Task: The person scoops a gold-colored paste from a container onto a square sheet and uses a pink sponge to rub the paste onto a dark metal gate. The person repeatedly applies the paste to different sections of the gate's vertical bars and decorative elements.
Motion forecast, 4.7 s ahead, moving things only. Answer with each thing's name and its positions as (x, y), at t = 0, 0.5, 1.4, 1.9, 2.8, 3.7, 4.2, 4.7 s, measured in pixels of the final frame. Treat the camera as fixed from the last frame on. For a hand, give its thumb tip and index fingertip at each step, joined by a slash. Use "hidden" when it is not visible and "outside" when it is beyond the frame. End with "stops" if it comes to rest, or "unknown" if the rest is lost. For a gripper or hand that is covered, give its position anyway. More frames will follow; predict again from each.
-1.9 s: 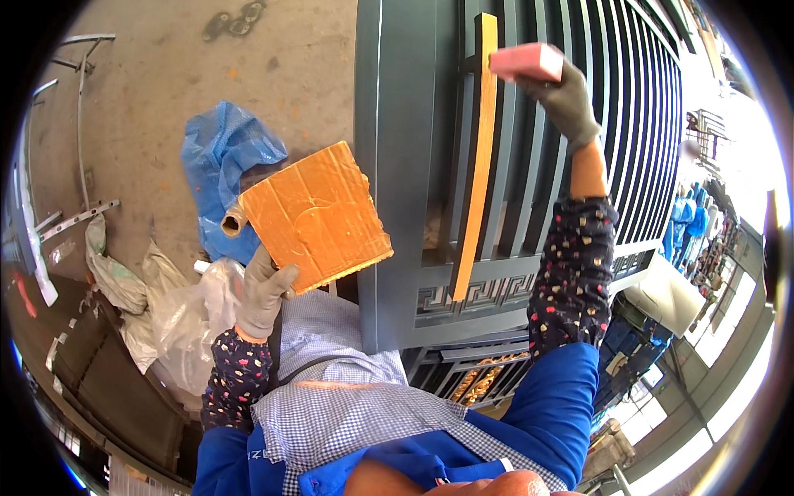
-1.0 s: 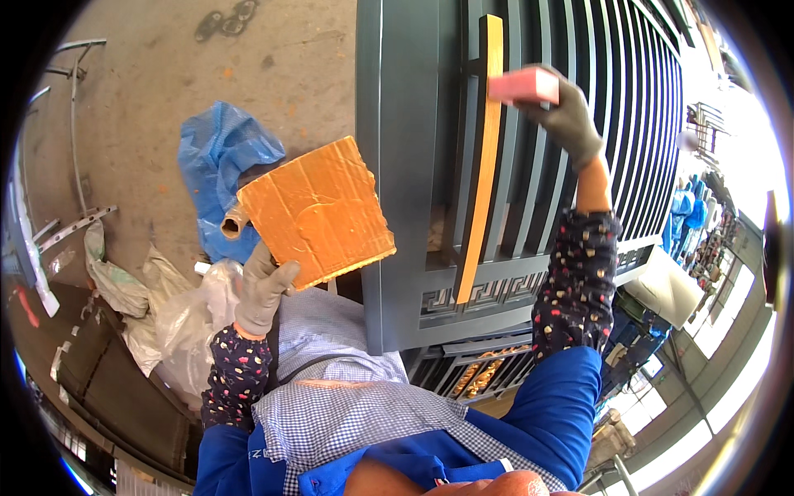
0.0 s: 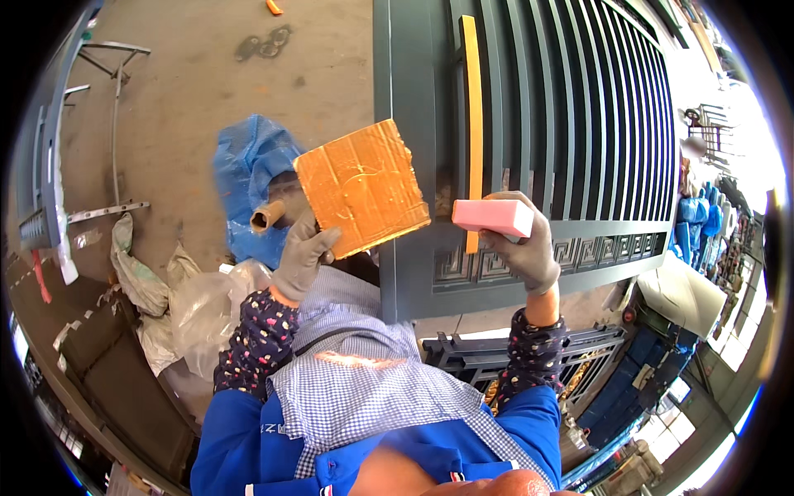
gold-coated square cardboard sheet: (362, 188) (371, 190) (379, 196) (381, 201) (368, 185) (365, 184) stops
pink sponge: (493, 217) (421, 210) (402, 254) (435, 240) (514, 173) (502, 213) (505, 187) (479, 292)
left hand: (337, 228)/(342, 206) (350, 231)/(356, 203) (353, 235)/(360, 214) (355, 237)/(363, 212) (343, 227)/(344, 203) (339, 226)/(339, 205) stops
right hand: (481, 233)/(489, 206) (412, 222)/(423, 195) (402, 262)/(409, 234) (420, 261)/(429, 233) (506, 184)/(512, 161) (504, 221)/(499, 199) (502, 198)/(501, 174) (485, 300)/(479, 278)

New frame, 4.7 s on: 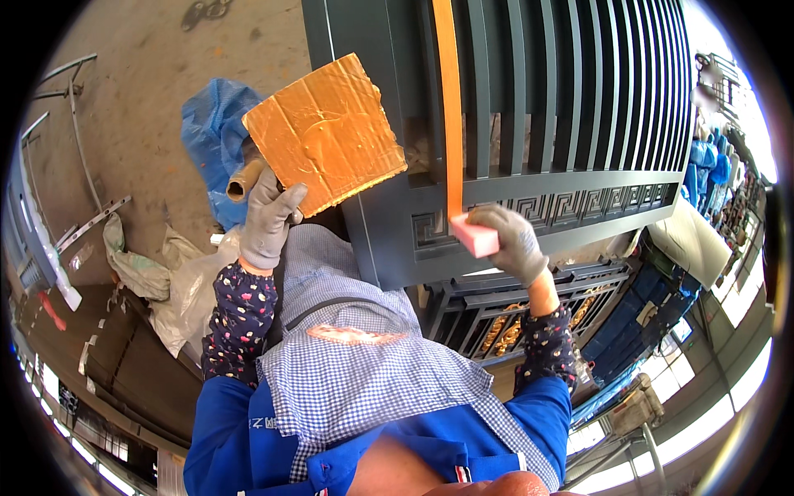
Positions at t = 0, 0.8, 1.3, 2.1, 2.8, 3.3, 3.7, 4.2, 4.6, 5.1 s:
gold-coated square cardboard sheet: (325, 134) (319, 137) (331, 134) (364, 147) (359, 179) (347, 154) stops
pink sponge: (474, 236) (462, 178) (485, 226) (444, 248) (372, 276) (347, 269) (323, 251) (331, 265) (331, 270) (313, 250)
left hand: (301, 186)/(302, 158) (298, 188)/(298, 161) (301, 185)/(305, 150) (314, 187)/(321, 153) (305, 190)/(329, 166) (298, 154)/(326, 128) stops
right hand: (481, 243)/(473, 220) (469, 195)/(462, 170) (473, 236)/(489, 215) (430, 246)/(446, 239) (365, 266)/(378, 276) (343, 258)/(349, 267) (320, 242)/(332, 255) (328, 254)/(335, 264) (324, 256)/(336, 269) (311, 244)/(326, 256)

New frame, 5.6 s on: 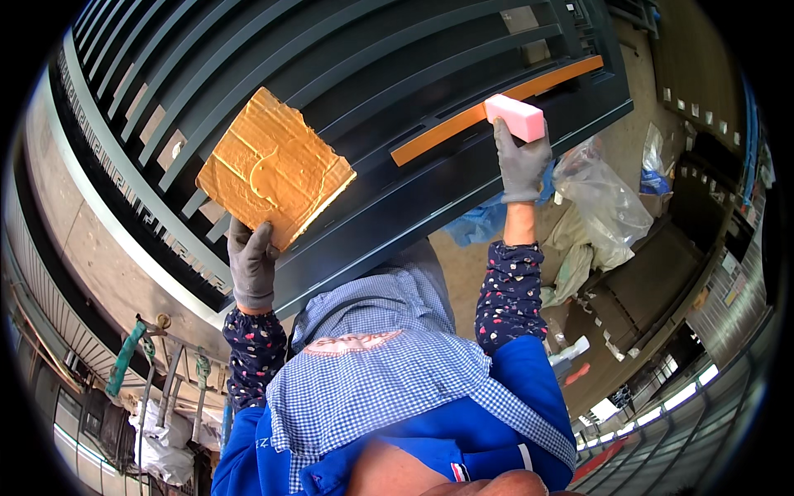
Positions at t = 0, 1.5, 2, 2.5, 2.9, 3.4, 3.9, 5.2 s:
gold-coated square cardboard sheet: (274, 167) (273, 168) (275, 171) (275, 173) (274, 173) (275, 171) (275, 173) (260, 193)
pink sponge: (515, 118) (497, 129) (488, 128) (476, 119) (484, 115) (486, 103) (485, 116) (519, 85)
left hand: (264, 222)/(256, 197) (261, 221)/(253, 195) (265, 223)/(256, 199) (266, 224)/(258, 200) (265, 227)/(259, 202) (265, 225)/(259, 201) (264, 224)/(257, 201) (275, 240)/(258, 226)
right hand: (496, 120)/(511, 115) (476, 135)/(494, 122) (469, 133)/(486, 120) (459, 121)/(475, 106) (467, 117)/(482, 105) (468, 110)/(485, 97) (468, 118)/(485, 104) (516, 94)/(513, 66)

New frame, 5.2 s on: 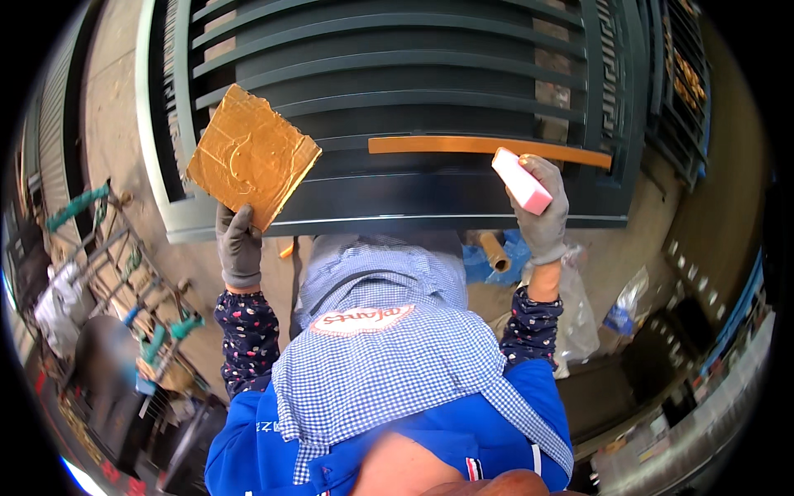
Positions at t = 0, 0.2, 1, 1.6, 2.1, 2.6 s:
gold-coated square cardboard sheet: (252, 157) (266, 199) (348, 308) (366, 307) stops
pink sponge: (521, 181) (515, 168) (445, 125) (425, 129) (444, 130) (464, 136)
left hand: (245, 205)/(238, 184) (270, 249)/(260, 228) (376, 341)/(356, 329) (393, 338)/(375, 330) stops
right hand: (514, 187)/(525, 163) (519, 174)/(509, 149) (455, 125)/(427, 128) (436, 129)/(413, 134) (454, 131)/(429, 135) (467, 133)/(445, 139)

